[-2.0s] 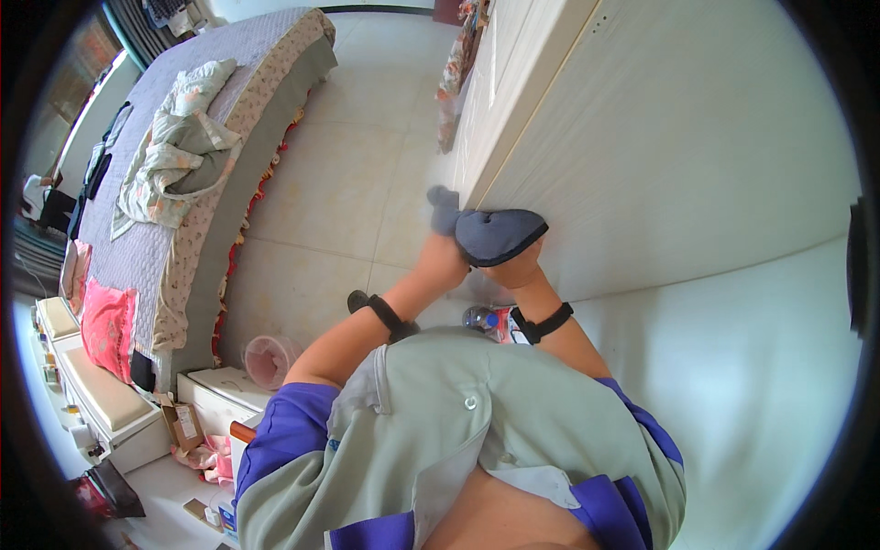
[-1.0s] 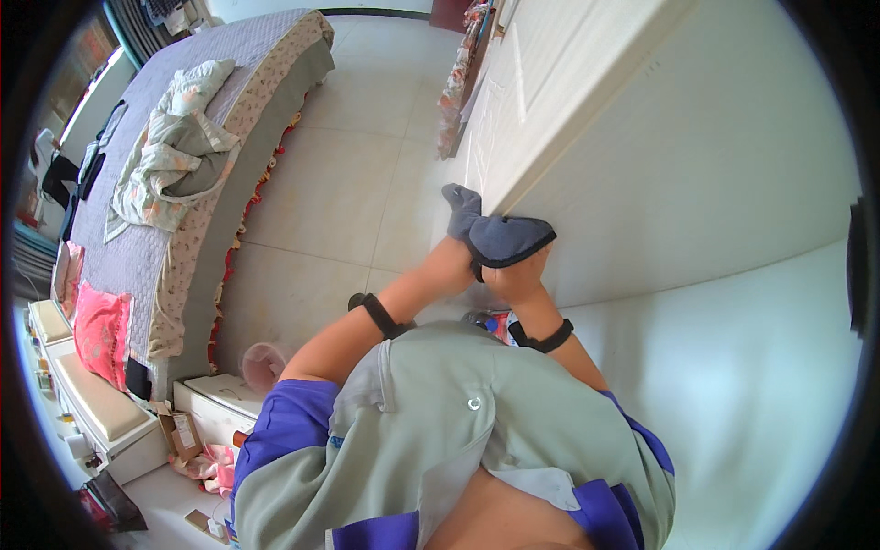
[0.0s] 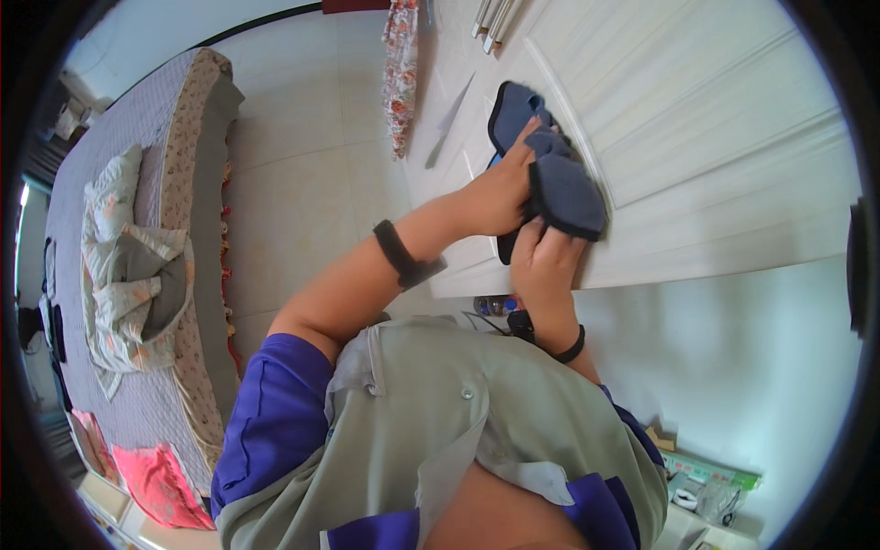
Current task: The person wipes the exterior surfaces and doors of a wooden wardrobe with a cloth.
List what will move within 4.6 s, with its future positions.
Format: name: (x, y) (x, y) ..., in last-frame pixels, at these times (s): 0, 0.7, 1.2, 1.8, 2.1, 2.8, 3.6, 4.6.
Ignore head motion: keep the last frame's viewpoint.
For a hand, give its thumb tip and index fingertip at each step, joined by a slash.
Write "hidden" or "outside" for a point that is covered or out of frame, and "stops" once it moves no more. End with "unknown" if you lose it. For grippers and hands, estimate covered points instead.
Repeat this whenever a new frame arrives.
gray-blue cleaning cloth: (550, 165) (488, 144) (451, 101) outside (531, 31) (528, 14) (482, 2) outside
left hand: (536, 212)/(566, 176) (478, 174)/(501, 145) (433, 128)/(451, 117) (525, 7)/outside (515, 40)/outside (520, 29)/outside (485, 21)/outside outside
right hand: (532, 217)/(551, 186) (477, 174)/(485, 153) (446, 110)/(448, 96) (536, 17)/outside (521, 47)/(534, 32) (487, 40)/(502, 13) (449, 35)/(466, 7) outside

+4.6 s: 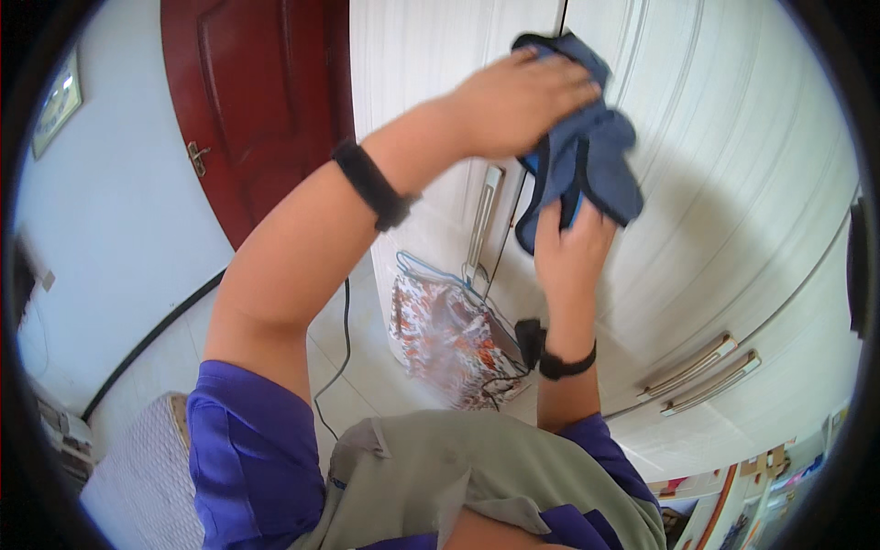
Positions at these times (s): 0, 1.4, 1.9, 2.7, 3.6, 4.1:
gray-blue cleaning cloth: (584, 137) (347, 43) (378, 149) (376, 212) (375, 157) (392, 172)
left hand: (537, 112)/(595, 87) (400, 87)/(400, 66) (367, 178)/(372, 148) (383, 215)/(402, 189) (418, 141)/(424, 110) (411, 171)/(409, 162)
right hand: (553, 202)/(588, 167) (370, 44)/(389, 10) (355, 153)/(355, 131) (368, 199)/(376, 184) (381, 178)/(390, 164) (385, 180)/(395, 164)

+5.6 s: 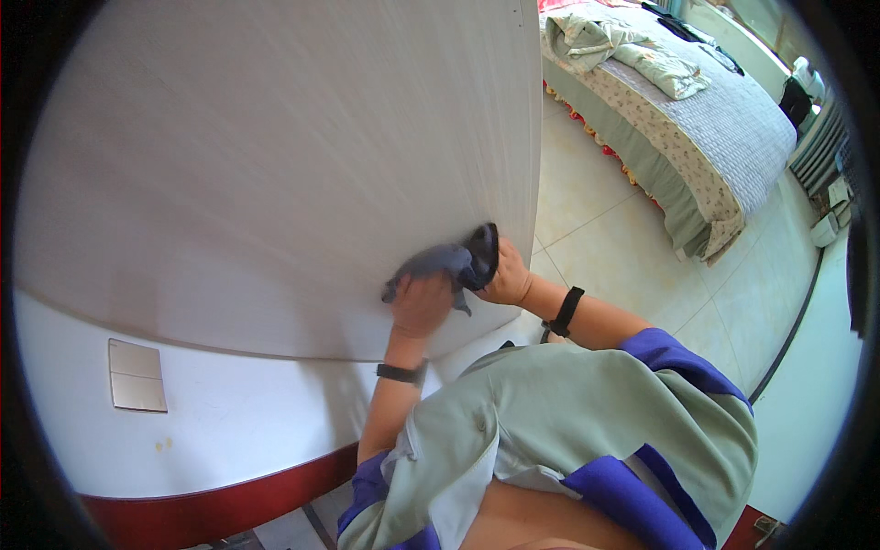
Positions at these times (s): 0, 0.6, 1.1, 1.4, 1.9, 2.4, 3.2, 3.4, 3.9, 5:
gray-blue cleaning cloth: (447, 264) (407, 230) (449, 270) (447, 156) (463, 177) (474, 254) (481, 195) (477, 235) (443, 163) (509, 208)
left hand: (446, 285)/(439, 270) (422, 251)/(378, 224) (463, 294)/(444, 275) (457, 210)/(427, 168) (476, 216)/(460, 186) (482, 270)/(472, 253) (487, 254)/(485, 216) (483, 271)/(482, 239) (469, 209)/(444, 165) (505, 232)/(517, 204)
right hand: (467, 273)/(460, 255) (419, 249)/(417, 217) (474, 288)/(466, 265) (487, 205)/(486, 152) (488, 220)/(492, 172) (483, 269)/(475, 250) (499, 235)/(516, 201) (484, 267)/(497, 237) (493, 221)/(503, 183) (511, 236)/(514, 213)

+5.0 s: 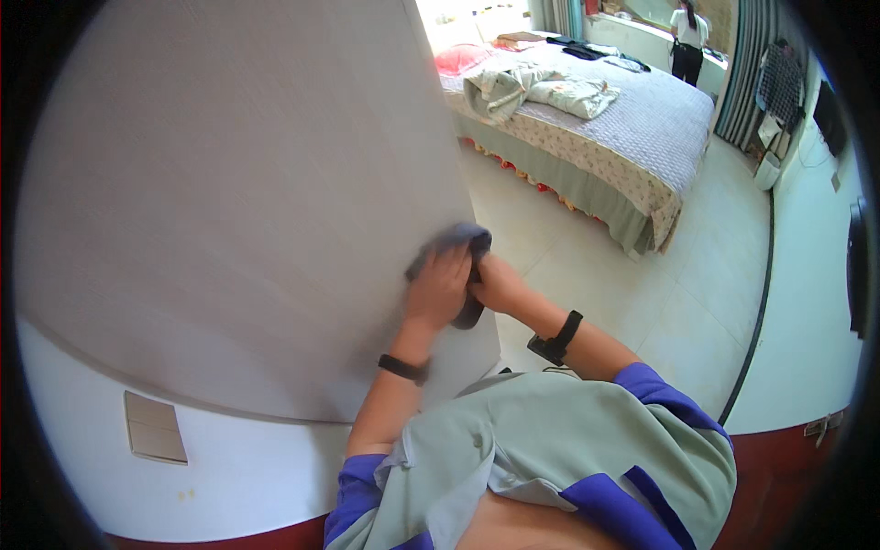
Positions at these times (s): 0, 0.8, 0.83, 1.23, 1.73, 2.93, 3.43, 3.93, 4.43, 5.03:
gray-blue cleaning cloth: (461, 254) (393, 164) (388, 153) outside outside (129, 2) (115, 61) (97, 189) (269, 337) (271, 279)
left hand: (461, 275)/(466, 249) (391, 215)/(389, 154) (386, 209)/(384, 146) (319, 47)/outside unknown
right hand: (468, 278)/(466, 259) (415, 195)/(409, 145) (415, 186)/(406, 136) (365, 28)/outside unknown

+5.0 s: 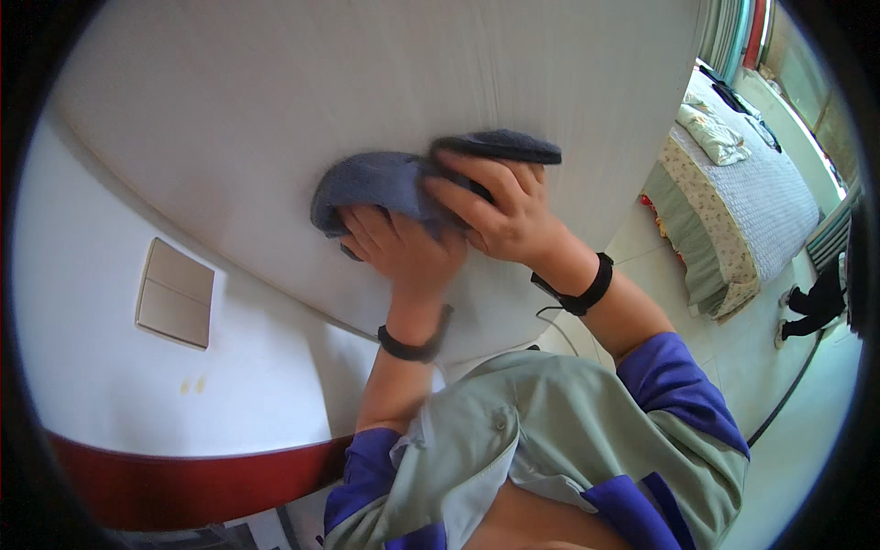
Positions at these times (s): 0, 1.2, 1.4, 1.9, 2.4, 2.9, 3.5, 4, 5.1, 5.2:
gray-blue cleaning cloth: (419, 181) (539, 200) (547, 227) (474, 203) (404, 300) (371, 239) (408, 293) (400, 175) (529, 155) (527, 173)
left hand: (452, 213)/(382, 180) (555, 228)/(534, 202) (553, 249)/(547, 232) (469, 228)/(454, 211) (423, 315)/(407, 311) (421, 230)/(362, 238) (402, 302)/(397, 281) (416, 182)/(350, 181) (515, 162)/(476, 145) (541, 176)/(497, 158)
right hand: (454, 208)/(434, 186) (544, 226)/(551, 210) (554, 251)/(557, 240) (531, 211)/(505, 202) (444, 305)/(427, 308) (455, 240)/(421, 245) (446, 291)/(420, 297) (521, 187)/(478, 165) (619, 157)/(608, 129) (612, 181)/(596, 147)

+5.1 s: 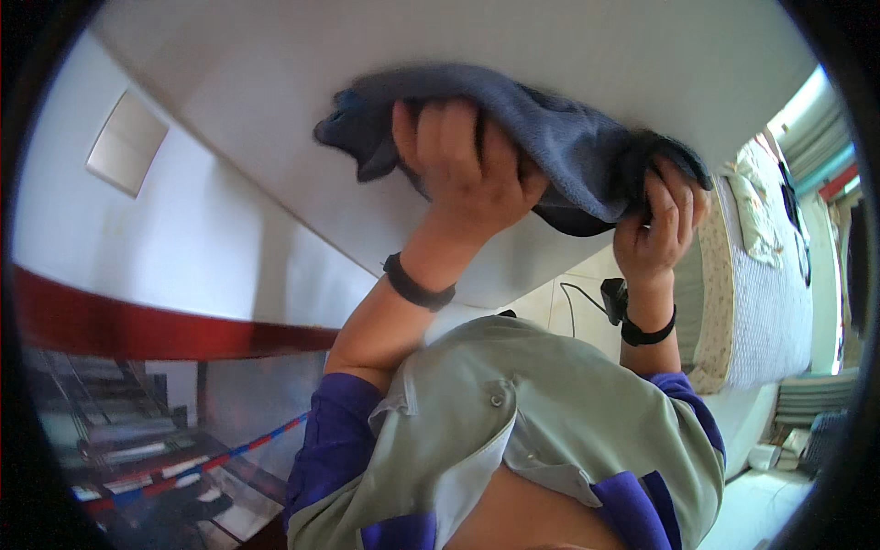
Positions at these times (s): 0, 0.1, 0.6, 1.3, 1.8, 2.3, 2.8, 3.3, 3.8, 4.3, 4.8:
gray-blue cleaning cloth: (543, 144) (535, 160) (497, 240) (514, 220) (470, 149) (406, 188) (393, 90) (415, 230) (419, 155) (464, 203) (558, 126)
left hand: (526, 143)/(491, 109) (548, 170)/(509, 131) (502, 260)/(510, 242) (527, 239)/(530, 216) (467, 158)/(433, 108) (444, 207)/(414, 178) (403, 128)/(362, 73) (443, 253)/(430, 221) (409, 186)/(384, 145) (495, 244)/(488, 210) (542, 146)/(528, 103)
right hand: (641, 196)/(641, 162) (623, 214)/(622, 173) (541, 270)/(524, 251) (549, 255)/(545, 233) (536, 198)/(546, 138) (444, 213)/(413, 195) (468, 119)/(437, 57) (449, 248)/(430, 238) (502, 189)/(483, 158) (507, 227)/(477, 206) (628, 196)/(640, 168)

